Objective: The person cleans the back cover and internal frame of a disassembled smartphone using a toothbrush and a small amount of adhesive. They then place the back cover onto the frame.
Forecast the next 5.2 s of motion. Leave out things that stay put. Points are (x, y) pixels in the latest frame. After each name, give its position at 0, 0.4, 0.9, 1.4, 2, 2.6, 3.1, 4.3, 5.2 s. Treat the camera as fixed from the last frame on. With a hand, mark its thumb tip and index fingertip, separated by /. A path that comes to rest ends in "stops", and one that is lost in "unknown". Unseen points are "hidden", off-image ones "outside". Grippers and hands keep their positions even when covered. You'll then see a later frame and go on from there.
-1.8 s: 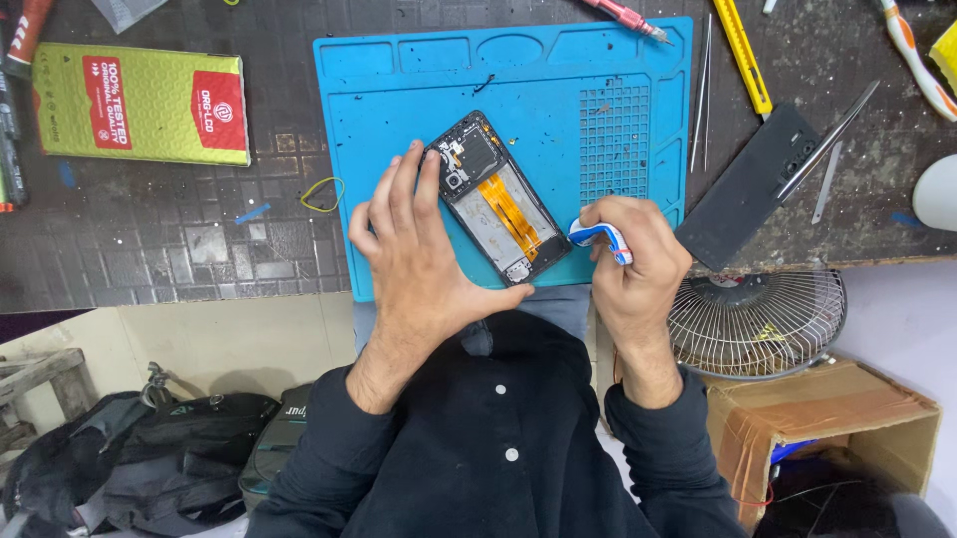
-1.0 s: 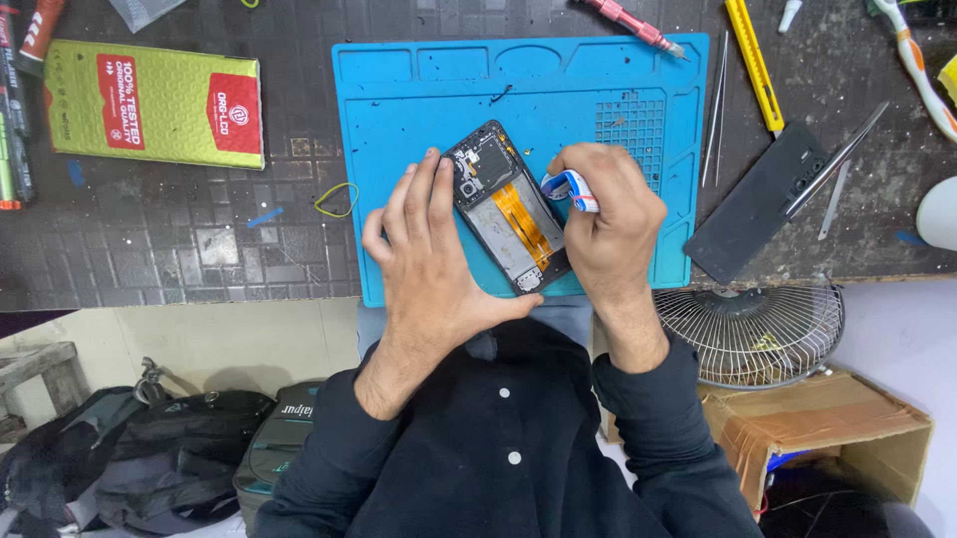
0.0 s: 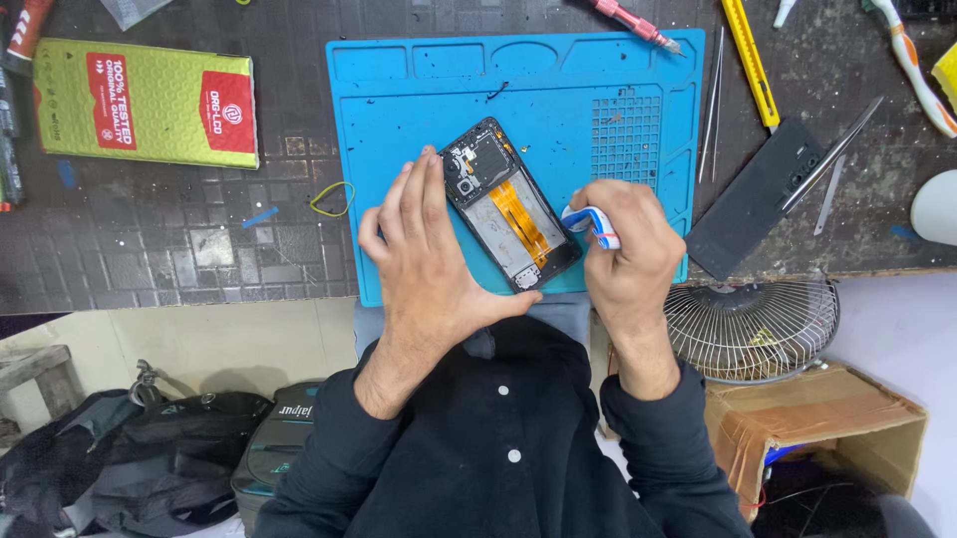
blue and white adhesive tube: (592, 223) (614, 252) (607, 261) (607, 260) (589, 271) (572, 286) (544, 274) (502, 235) (466, 186)
open phone frame with orange flex cable: (508, 205) (510, 206) (510, 204) (510, 202) (510, 201) (512, 202) (506, 201) (498, 187) (481, 136)
right hand: (600, 213)/(584, 195) (628, 243)/(608, 225) (626, 254)/(602, 231) (610, 260)/(597, 241) (593, 267)/(580, 249) (575, 279)/(566, 261) (558, 271)/(539, 248) (521, 235)/(493, 204) (483, 183)/(458, 157)

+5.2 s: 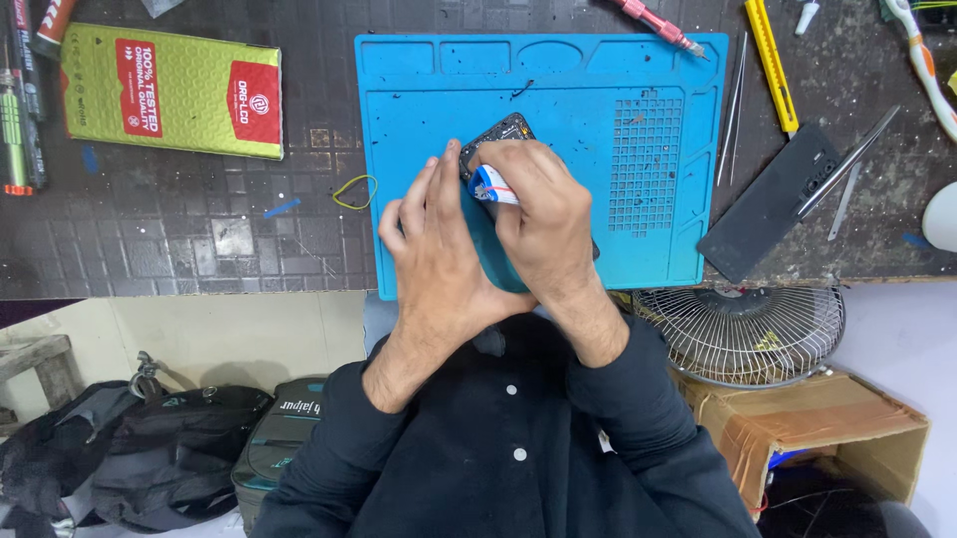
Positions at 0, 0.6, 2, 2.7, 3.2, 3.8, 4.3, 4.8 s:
blue and white adhesive tube: (490, 184) (475, 158) (490, 120) (535, 98) (531, 102) (552, 93) (562, 98) (573, 121)
open phone frame with orange flex cable: (505, 134) (494, 210) (501, 208) (518, 206) (518, 207) (523, 201) stops
left hand: (549, 285)/(454, 160) (553, 282)/(446, 167) (553, 288)/(462, 170) (546, 285)/(473, 172) stops
right hand: (507, 181)/(485, 154) (499, 157)/(469, 121) (508, 116)/(484, 79) (539, 110)/(524, 70) (544, 111)/(527, 71) (565, 100)/(544, 57) (574, 113)/(555, 65) (585, 138)/(568, 84)

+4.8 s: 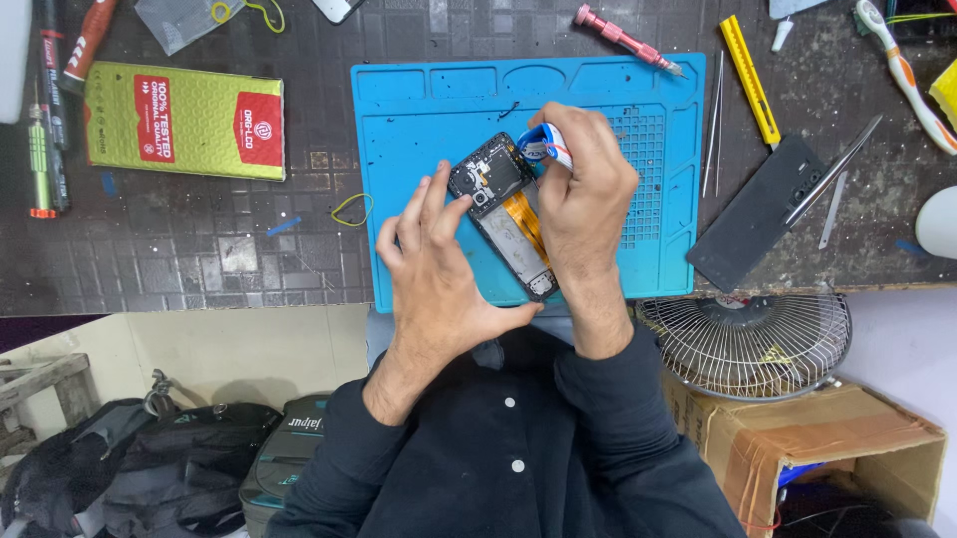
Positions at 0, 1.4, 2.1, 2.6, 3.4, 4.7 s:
blue and white adhesive tube: (546, 143) (766, 63) stops
open phone frame with orange flex cable: (514, 217) (550, 245) (555, 236) (481, 225) hidden (477, 239)
dark phone back cover: (757, 212) (775, 211) (696, 200) (552, 224) (546, 239) (540, 229)
left hand: (533, 297)/(464, 197) (550, 297)/(453, 183) (533, 279)/(449, 183) (468, 264)/(398, 177) (469, 252)/(451, 175) (504, 244)/(477, 211)
right hand: (566, 157)/(545, 108) (740, 256)/(799, 226) (657, 254)/(724, 184) (564, 277)/(582, 167) (556, 287)/(556, 190) (540, 277)/(550, 188)

